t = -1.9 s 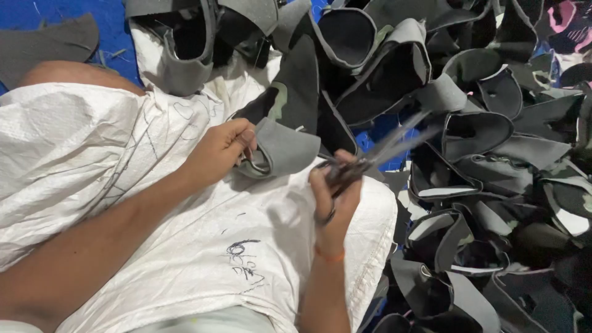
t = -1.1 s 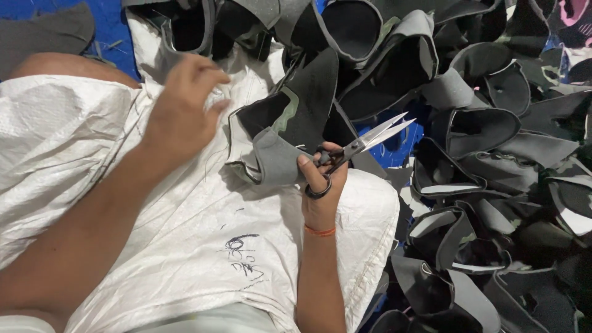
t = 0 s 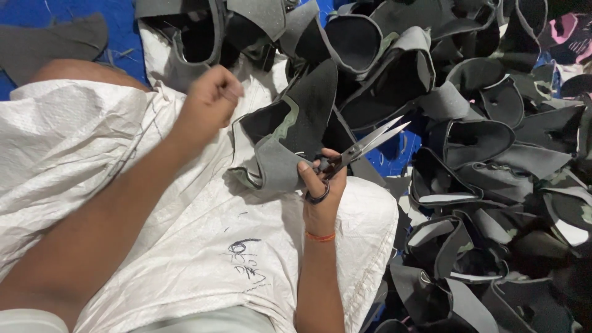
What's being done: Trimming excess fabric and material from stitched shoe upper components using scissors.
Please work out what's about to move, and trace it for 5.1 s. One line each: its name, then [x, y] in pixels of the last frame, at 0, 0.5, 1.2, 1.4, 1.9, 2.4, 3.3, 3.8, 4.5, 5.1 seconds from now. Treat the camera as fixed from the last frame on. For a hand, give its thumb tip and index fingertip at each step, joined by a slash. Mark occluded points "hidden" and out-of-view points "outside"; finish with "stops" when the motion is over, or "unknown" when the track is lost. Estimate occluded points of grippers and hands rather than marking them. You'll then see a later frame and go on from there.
large metal scissors: [350, 155] [353, 162] [265, 189] [264, 185] [263, 186] [283, 177] [390, 180] [364, 151] [282, 200] [300, 197]
black and grey shoe upper with green trim: [289, 131] [285, 127] [278, 113] [279, 113] [276, 110] [279, 116] [338, 174] [307, 190] [306, 160] [299, 158]
left hand: [244, 95]/[241, 97] [263, 140]/[256, 141] [241, 112]/[237, 117] [243, 113]/[238, 116] [245, 119]/[236, 120] [239, 110]/[239, 104] [257, 138]/[266, 131] unknown
right hand: [303, 166]/[322, 151] [316, 178]/[336, 162] [301, 203]/[246, 202] [299, 197]/[246, 199] [297, 200]/[245, 203] [285, 190]/[268, 188] [329, 211]/[340, 197] [317, 230]/[316, 183] [319, 231]/[260, 213] [283, 227]/[271, 210]

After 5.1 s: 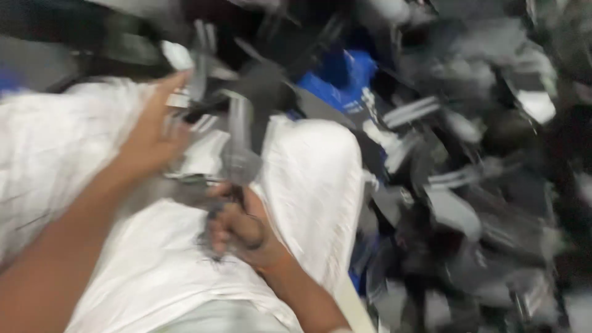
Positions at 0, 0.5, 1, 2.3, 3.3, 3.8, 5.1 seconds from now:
large metal scissors: [238, 171] [250, 172] [230, 216] [242, 186] [240, 182] [242, 175] [244, 182]
black and grey shoe upper with green trim: [227, 130] [242, 129] [143, 72] [155, 88] [142, 88] [154, 99] [161, 102]
left hand: [184, 133]/[183, 78] [211, 131]/[219, 126] [165, 121]/[162, 85] [170, 110]/[175, 95] [196, 151]/[168, 64] [194, 140]/[180, 83] [198, 140]/[184, 84]
right hand: [226, 208]/[213, 193] [232, 217]/[222, 191] [271, 248]/[205, 230] [241, 226]/[223, 219] [216, 208]/[242, 171] [227, 209]/[249, 156] [227, 214]/[244, 167]

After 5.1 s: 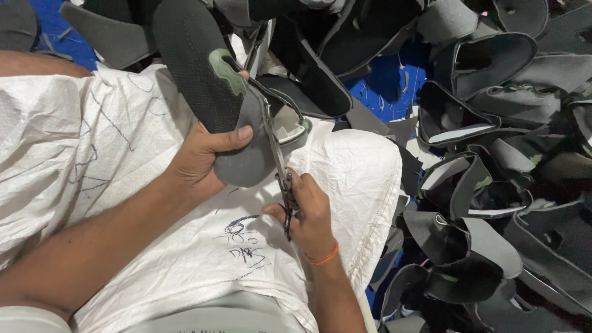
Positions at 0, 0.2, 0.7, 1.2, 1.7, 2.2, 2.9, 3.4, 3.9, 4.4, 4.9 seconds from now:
large metal scissors: [283, 180] [291, 176] [321, 176] [410, 152] [410, 145] [291, 180] [289, 185] [290, 185] [290, 190] [290, 184] [294, 200]
black and grey shoe upper with green trim: [222, 93] [220, 92] [219, 80] [273, 189] [249, 105] [247, 119] [250, 119] [240, 115] [236, 117] [235, 124] [229, 121]
left hand: [251, 133]/[245, 77] [249, 129]/[243, 75] [250, 134]/[243, 85] [196, 192]/[253, 179] [231, 100]/[261, 102] [205, 101]/[264, 100] [206, 98]/[276, 88] [201, 95]/[262, 93] [204, 97]/[244, 100] [203, 96]/[236, 102] [200, 94]/[237, 88]
right hand: [262, 209]/[285, 165] [263, 197]/[282, 176] [279, 188]/[293, 168] [340, 166]/[367, 139] [344, 158]/[367, 134] [348, 210]/[261, 204] [339, 221]/[265, 212] [335, 217]/[265, 213] [330, 227]/[264, 220] [333, 213]/[268, 213] [334, 235]/[263, 229]

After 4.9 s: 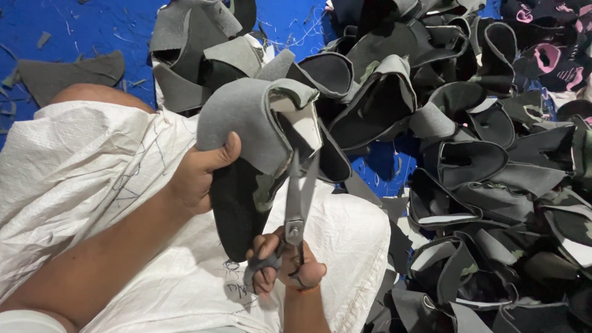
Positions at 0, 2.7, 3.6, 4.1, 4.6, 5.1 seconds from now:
large metal scissors: [294, 231] [339, 165] [331, 180] [318, 182] [311, 190] [231, 217]
black and grey shoe upper with green trim: [187, 46] [187, 46] [187, 46] [187, 46] outside [124, 22]
left hand: [234, 133]/[262, 133] [252, 146]/[257, 133] [220, 82]/[202, 32] [177, 52]/outside [205, 56]/[177, 51] [115, 73]/[86, 35]
right hand: [326, 267]/[263, 254] [294, 184]/[315, 172] [299, 191]/[308, 179] [289, 189]/[298, 178] [277, 202]/[287, 182] [233, 262]/[205, 218]

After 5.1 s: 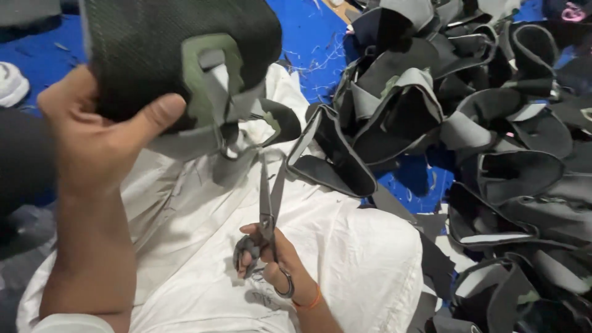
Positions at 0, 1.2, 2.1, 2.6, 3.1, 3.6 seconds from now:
large metal scissors: [267, 225] [259, 218] [378, 192] [391, 207] [365, 238] [330, 279]
black and grey shoe upper with green trim: [185, 65] [224, 54] outside stops
black and grey shoe upper with green trim: hidden hidden [280, 172] [304, 205] [302, 214] [308, 209]
left hand: [180, 101]/[162, 75] [193, 124]/[183, 97] [306, 232]/[318, 208] [315, 236]/[311, 230] [312, 212]/[318, 209] [318, 216]/[320, 213]
right hand: [270, 265]/[245, 227] [239, 254]/[243, 222] [333, 203]/[361, 183] [352, 219]/[370, 195] unknown

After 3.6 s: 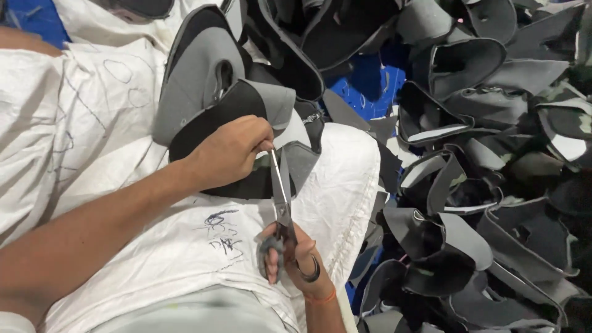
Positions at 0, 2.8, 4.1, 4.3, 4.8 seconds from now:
large metal scissors: [283, 213] hidden [307, 243] [305, 244] [298, 221]
grey and black shoe upper: [199, 74] [199, 74] [199, 74] [246, 91] [198, 147]
black and grey shoe upper with green trim: [245, 139] [288, 162] [298, 173] [298, 173] [301, 183]
left hand: [260, 144]/[263, 141] [278, 166]/[281, 161] [260, 128]/[262, 132] [243, 97]/[241, 77] [281, 186]/[273, 137]

